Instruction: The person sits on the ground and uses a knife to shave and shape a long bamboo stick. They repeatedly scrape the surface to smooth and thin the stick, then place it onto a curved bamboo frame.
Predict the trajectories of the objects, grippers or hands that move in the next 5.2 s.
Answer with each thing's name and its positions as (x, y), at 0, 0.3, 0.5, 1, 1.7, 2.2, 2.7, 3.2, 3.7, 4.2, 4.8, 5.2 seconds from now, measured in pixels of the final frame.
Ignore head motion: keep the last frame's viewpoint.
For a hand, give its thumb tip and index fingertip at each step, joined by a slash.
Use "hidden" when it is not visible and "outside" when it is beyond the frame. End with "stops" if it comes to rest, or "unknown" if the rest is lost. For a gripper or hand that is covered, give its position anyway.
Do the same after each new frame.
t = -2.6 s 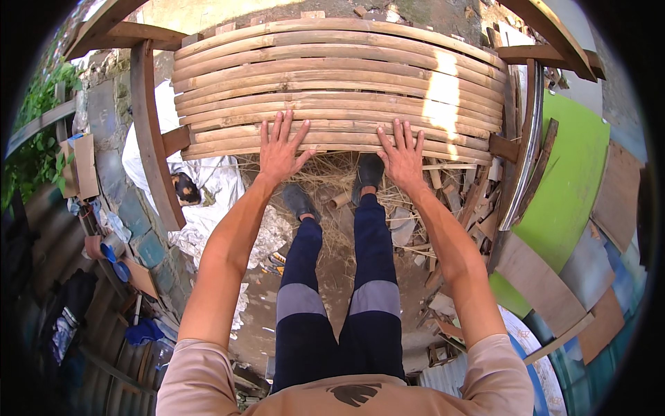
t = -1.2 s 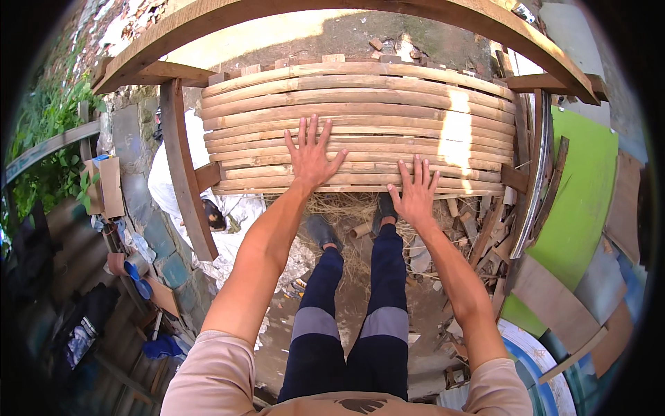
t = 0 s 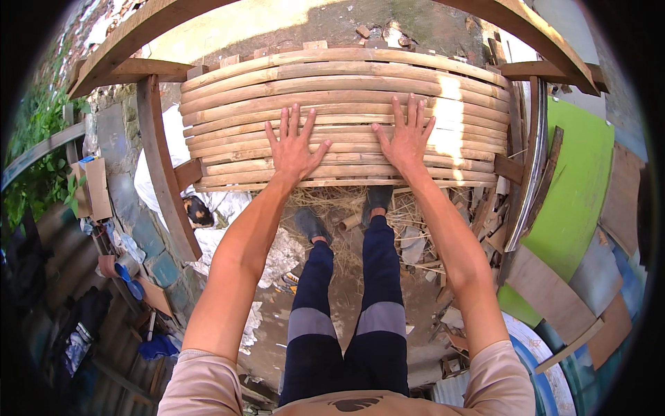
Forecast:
left hand: (328, 141)/(314, 109) (327, 137)/(309, 108) (368, 112)/(354, 76) (383, 114)/(376, 79) (416, 82)/(411, 50) (419, 85)/(415, 57) unknown
right hand: (377, 125)/(395, 98) (389, 121)/(411, 97) (388, 121)/(409, 98) (399, 116)/(419, 98) (419, 99)/(441, 88) (447, 109)/(467, 99) (496, 84)/(493, 79) (484, 58)/(483, 50) (443, 122)/(442, 114) (442, 127)/(443, 125) (444, 142)/(447, 134) (444, 120)/(444, 123)

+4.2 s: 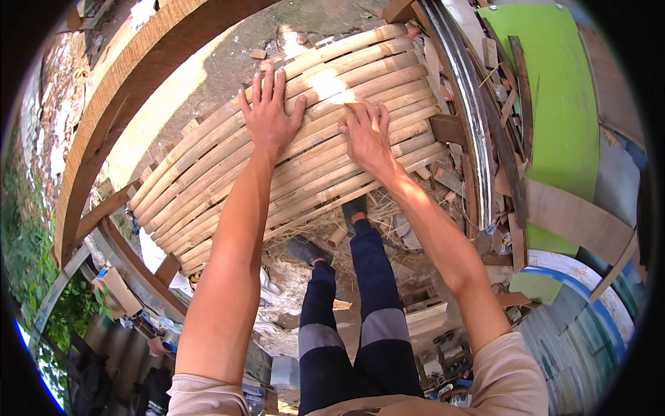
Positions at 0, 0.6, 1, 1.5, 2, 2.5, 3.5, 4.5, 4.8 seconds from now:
wide pale bamboo slat: (327, 207) (327, 207) (327, 207) (327, 207) (327, 207) (327, 207) (327, 207) (381, 174) (406, 191)
left hand: (303, 97)/(282, 70) (298, 96)/(279, 71) (298, 121)/(275, 98) (303, 141)/(278, 116) (320, 150)/(280, 115) (308, 244)/(304, 239) (291, 201)/(267, 192) (298, 219)/(290, 206) (305, 221)/(297, 208)
right hand: (347, 126)/(347, 123) (356, 142)/(356, 131) (347, 117)/(352, 117) (332, 117)/(343, 123) (394, 240)/(391, 243) (399, 270)/(394, 270) (331, 215)/(328, 205) (365, 175)/(369, 175) (406, 183)/(413, 181)

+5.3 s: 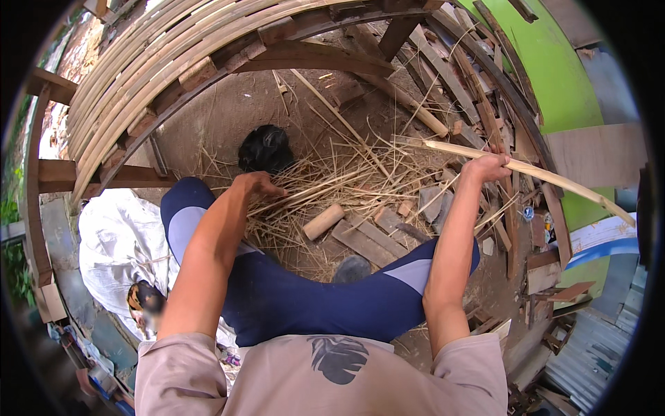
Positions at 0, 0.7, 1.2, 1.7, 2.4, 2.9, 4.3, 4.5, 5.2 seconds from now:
wide pale bamboo slat: (509, 163) (517, 121) (438, 17) outside (220, 55) (238, 45) (210, 63) (222, 53) (305, 116)
thin bamboo slat: (213, 47) (213, 47) (220, 41) (280, 103) (295, 167) stops
left hand: (287, 195)/(265, 196) (313, 138)/(292, 132) (228, 49)/(220, 31) (289, 109)/(302, 89) (202, 98)/(192, 77) (183, 91)/(179, 74) (175, 98)/(177, 81) (178, 96)/(178, 78) (228, 110)/(224, 97)
right hand: (509, 159)/(504, 156) (458, 137)/(460, 134) (437, 112)/(437, 102) (441, 98)/(447, 85) (312, 21)/(308, 2) (306, 23)/(305, 8) (300, 25)/(293, 9) (297, 28)/(291, 10) (379, 117)/(382, 112)

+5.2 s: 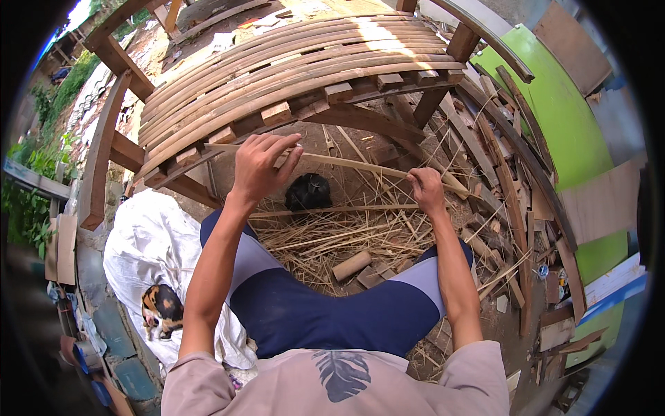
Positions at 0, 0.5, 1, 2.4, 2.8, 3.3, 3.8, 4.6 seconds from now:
wide pale bamboo slat: (353, 164) (399, 170) (353, 146) stops
thin bamboo slat: (335, 209) (335, 209) (335, 212) (347, 150) (303, 109) (295, 101) (276, 108) (292, 96)
left hand: (298, 148)/(297, 137) (306, 183)/(304, 177) (304, 199)/(299, 191) (285, 171)/(281, 164) (223, 149)/(221, 138) (219, 147)/(218, 134) (213, 146)/(215, 132) (242, 153)/(234, 137)
right hand: (409, 175)/(412, 171) (397, 172)/(394, 167) (383, 214)/(380, 208) (435, 144)/(434, 136) (389, 96)/(389, 87) (365, 89)/(366, 78) (360, 88)/(360, 80) (372, 131)/(387, 104)

